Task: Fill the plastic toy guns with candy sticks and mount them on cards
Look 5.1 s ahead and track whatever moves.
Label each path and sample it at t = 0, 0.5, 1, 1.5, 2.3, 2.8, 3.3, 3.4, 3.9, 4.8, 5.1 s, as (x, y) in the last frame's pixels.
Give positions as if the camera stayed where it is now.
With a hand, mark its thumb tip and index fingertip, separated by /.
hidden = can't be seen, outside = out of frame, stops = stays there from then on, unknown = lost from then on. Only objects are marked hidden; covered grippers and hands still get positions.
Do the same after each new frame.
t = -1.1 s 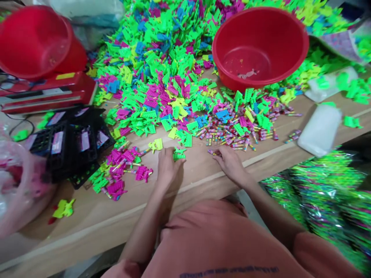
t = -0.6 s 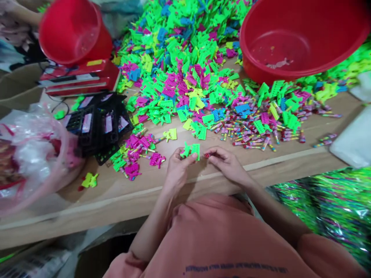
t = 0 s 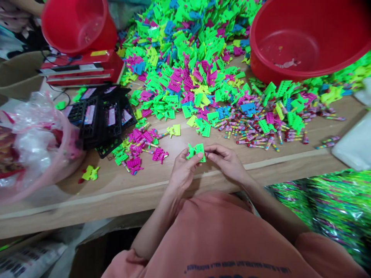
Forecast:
green toy gun: (196, 151) (193, 154) (123, 166) stops
green toy gun: (203, 127) (203, 127) (203, 127) (202, 128) (201, 144) (200, 147) (125, 160) (108, 163) stops
yellow toy gun: (174, 130) (174, 130) (174, 130) (174, 130) (174, 130) (174, 130) (174, 130) (174, 130) (180, 133) (202, 145) (201, 143)
candy stick: hidden hidden (243, 142) (225, 141) (214, 147) (210, 150) hidden hidden hidden hidden hidden
candy stick: hidden hidden hidden hidden hidden hidden (239, 143) (237, 143) (230, 145) (215, 149) (214, 147)
left hand: (205, 154)/(196, 149) (202, 156)/(195, 157) (164, 141)/(157, 134) (203, 134)/(199, 127) (210, 146)/(204, 142) (209, 149)/(203, 150) (138, 145)/(120, 134) (146, 137)/(136, 129) (182, 137)/(178, 130) (211, 142)/(205, 140) (211, 146)/(200, 139)
right hand: (207, 155)/(203, 151) (206, 158)/(199, 157) (248, 138)/(241, 137) (223, 143)/(220, 141) (214, 147)/(208, 146) (211, 150)/(205, 152) (240, 143)/(236, 143) (239, 143)/(235, 142) (230, 146)/(228, 147) (213, 150)/(207, 146) (214, 150)/(210, 145)

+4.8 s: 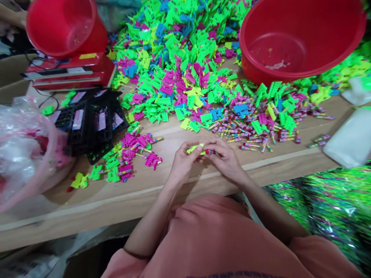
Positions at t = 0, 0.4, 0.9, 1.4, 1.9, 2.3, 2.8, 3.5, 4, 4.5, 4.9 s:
yellow toy gun: (195, 148) (194, 147) (195, 151) (192, 153) (113, 159) stops
green toy gun: hidden hidden hidden hidden hidden (181, 112) (195, 135) (202, 149) (199, 153) (136, 157) (136, 157)
yellow toy gun: (185, 124) (185, 124) (185, 124) (185, 124) (185, 124) (187, 127) (189, 130) (191, 132) stops
candy stick: hidden hidden hidden hidden (245, 146) (228, 150) (211, 146) (214, 150) (211, 154) hidden hidden
left hand: (203, 145)/(198, 144) (203, 150)/(193, 142) (205, 154)/(199, 150) (203, 154)/(197, 153) (126, 142)/(111, 134) (196, 130)/(193, 121) (201, 138)/(194, 134) (211, 150)/(202, 146) (209, 153)/(200, 153) (148, 141)/(136, 135) (194, 140)/(192, 134)
right hand: (206, 154)/(200, 150) (207, 154)/(204, 148) (208, 154)/(203, 152) (207, 155)/(199, 155) (245, 148)/(241, 147) (229, 151)/(226, 150) (210, 148)/(205, 142) (213, 150)/(209, 148) (211, 154)/(207, 157) (235, 141)/(231, 140) (230, 147)/(233, 147)

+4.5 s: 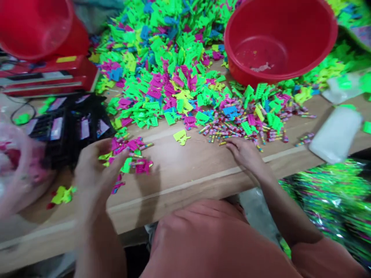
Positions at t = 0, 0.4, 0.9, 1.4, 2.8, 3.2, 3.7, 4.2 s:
yellow toy gun: (181, 137) (183, 138) (182, 152) (187, 156) (186, 157) (182, 154) (181, 157) (182, 158)
candy stick: (225, 143) (226, 147) (197, 155) (199, 154) (197, 159) (197, 160) (196, 163) (197, 166)
left hand: (134, 150)/(121, 144) (185, 145)/(183, 138) (192, 154)/(186, 150) (195, 156)/(191, 152) (195, 156)/(189, 157) (191, 152)/(185, 153) (189, 153)/(180, 151) (190, 156)/(182, 153)
right hand: (226, 144)/(222, 142) (221, 150)/(224, 149) (196, 156)/(190, 153) (198, 157)/(197, 152) (199, 159)/(192, 160) (198, 161)/(189, 156) (197, 164)/(188, 160) (197, 164)/(189, 163)

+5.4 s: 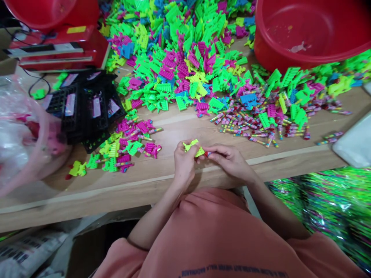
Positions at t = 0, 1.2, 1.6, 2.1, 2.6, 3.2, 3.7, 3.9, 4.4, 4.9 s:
yellow toy gun: (194, 148) (195, 149) (194, 151) (194, 154) (193, 155) (193, 162) (192, 161) (170, 165) (89, 178) (89, 178)
pink toy gun: (202, 108) (202, 108) (202, 108) (202, 108) (202, 108) (202, 108) (202, 108) (202, 108) (202, 108) (196, 116)
candy stick: (209, 154) (210, 159) (208, 159) (209, 162) (207, 162) (208, 167) (205, 160) hidden hidden hidden
candy stick: hidden hidden hidden hidden hidden hidden hidden hidden (229, 135) (222, 130)
left hand: (201, 143)/(192, 141) (207, 148)/(196, 145) (204, 149)/(194, 146) (204, 153)/(195, 150) (203, 152)/(194, 150) (202, 157)/(196, 157) (199, 155)/(192, 155) unknown
right hand: (208, 156)/(200, 150) (211, 161)/(201, 155) (210, 159)/(199, 155) (207, 164)/(199, 159) (207, 163)/(197, 159) (206, 168)/(195, 152) (205, 163)/(195, 150) (222, 147)/(216, 136) (227, 134)/(228, 136) (220, 134)/(217, 126)

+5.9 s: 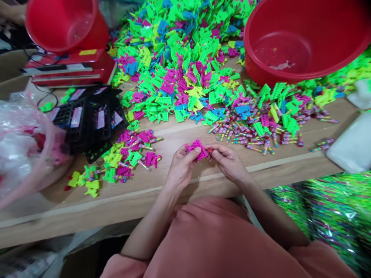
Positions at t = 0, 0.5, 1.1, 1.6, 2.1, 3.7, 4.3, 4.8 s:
pink toy gun: (198, 150) (196, 150) (194, 151) (193, 153) (193, 156) hidden hidden hidden
green toy gun: (211, 117) (211, 117) (211, 117) (211, 117) (211, 117) (211, 117) (206, 117) (207, 147)
candy stick: (212, 151) (210, 152) (209, 157) (207, 158) (208, 162) hidden hidden hidden
candy stick: hidden hidden hidden hidden hidden (246, 147) (228, 147) (216, 150)
right hand: (212, 153)/(204, 148) (210, 155)/(204, 149) (210, 156)/(202, 155) (208, 158)/(200, 156) (206, 164)/(199, 160) (246, 148)/(243, 146) (226, 149)/(225, 147) (214, 153)/(213, 148)

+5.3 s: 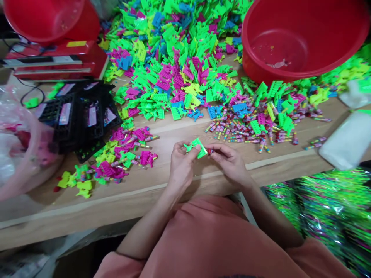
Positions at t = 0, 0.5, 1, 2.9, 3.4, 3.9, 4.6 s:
candy stick: (212, 151) (209, 155) (207, 157) hidden (193, 166) hidden hidden
candy stick: hidden hidden hidden hidden hidden (262, 137) (232, 140)
right hand: (211, 154)/(205, 148) (209, 157)/(202, 151) (208, 158)/(201, 157) unknown

